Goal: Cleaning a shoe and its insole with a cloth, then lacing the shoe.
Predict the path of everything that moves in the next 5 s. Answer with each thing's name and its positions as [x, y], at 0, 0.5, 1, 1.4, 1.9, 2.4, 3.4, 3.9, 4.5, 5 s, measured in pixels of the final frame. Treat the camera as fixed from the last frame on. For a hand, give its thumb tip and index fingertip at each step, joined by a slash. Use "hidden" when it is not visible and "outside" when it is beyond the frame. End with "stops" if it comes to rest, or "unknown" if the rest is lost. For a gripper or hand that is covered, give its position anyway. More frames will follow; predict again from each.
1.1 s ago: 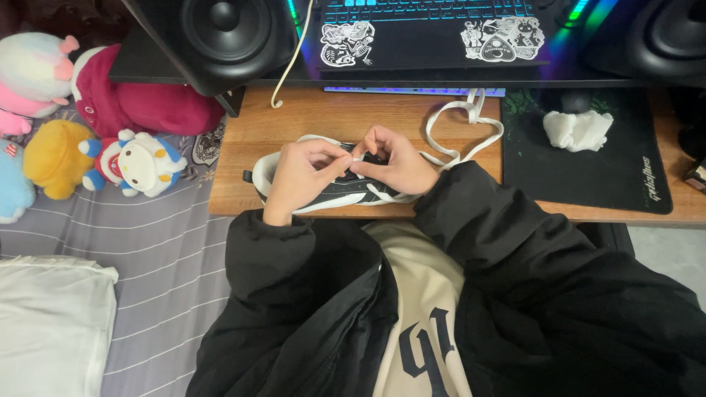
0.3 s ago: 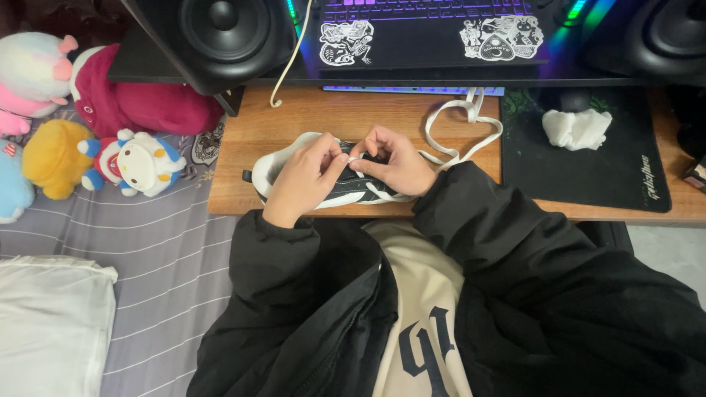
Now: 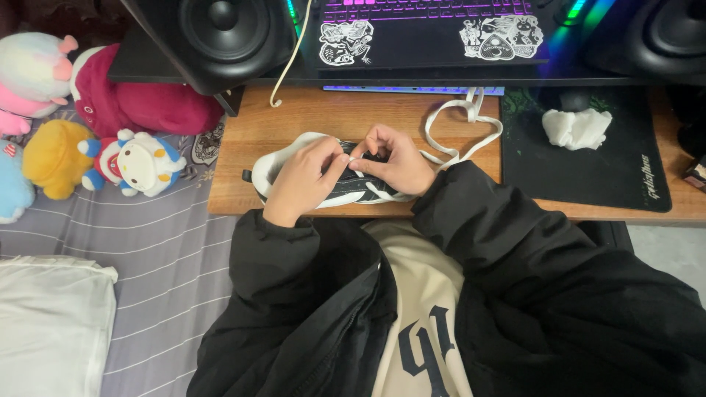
white shoelace: [355, 163] [349, 162] [326, 149] [314, 146] [333, 142] [332, 140] [315, 137] [317, 141] [311, 139] [328, 136]
left hand: [342, 156]/[338, 166] [342, 155]/[334, 169] [298, 132]/[306, 143] [280, 129]/[290, 142] [349, 156]/[333, 141] [348, 147]/[344, 159] [317, 133]/[325, 126] [329, 136]/[339, 136] [295, 128]/[306, 118] [351, 149]/[345, 157]
right hand: [349, 167]/[370, 156] [342, 180]/[351, 142] [340, 187]/[330, 140] [331, 170]/[334, 160] [342, 155]/[340, 158] [343, 159]/[348, 162] [345, 158]/[341, 155] [344, 167]/[342, 147] [344, 160]/[341, 158] [349, 154]/[345, 153]

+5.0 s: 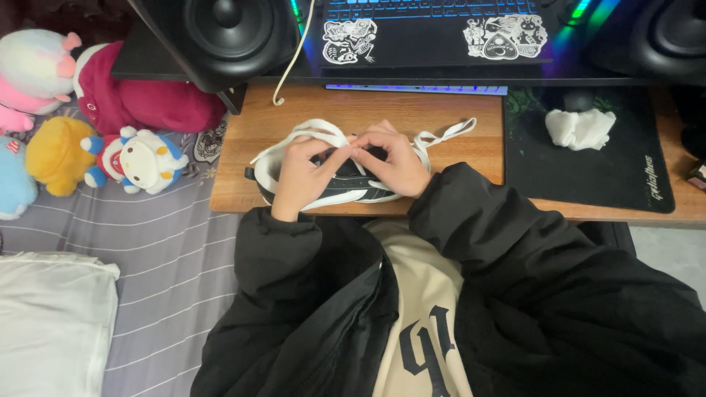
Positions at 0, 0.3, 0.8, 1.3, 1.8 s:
white shoelace: [331, 135] [319, 134] [309, 140] [333, 126] [346, 135]
left hand: [354, 148]/[348, 156] [333, 135]/[335, 138] [286, 131]/[296, 127] [372, 185]/[350, 129] [369, 172]/[338, 171]
right hand: [352, 153]/[348, 152] [352, 158]/[350, 131] [346, 165]/[345, 155] [356, 155]/[353, 152] [354, 157]/[358, 154]

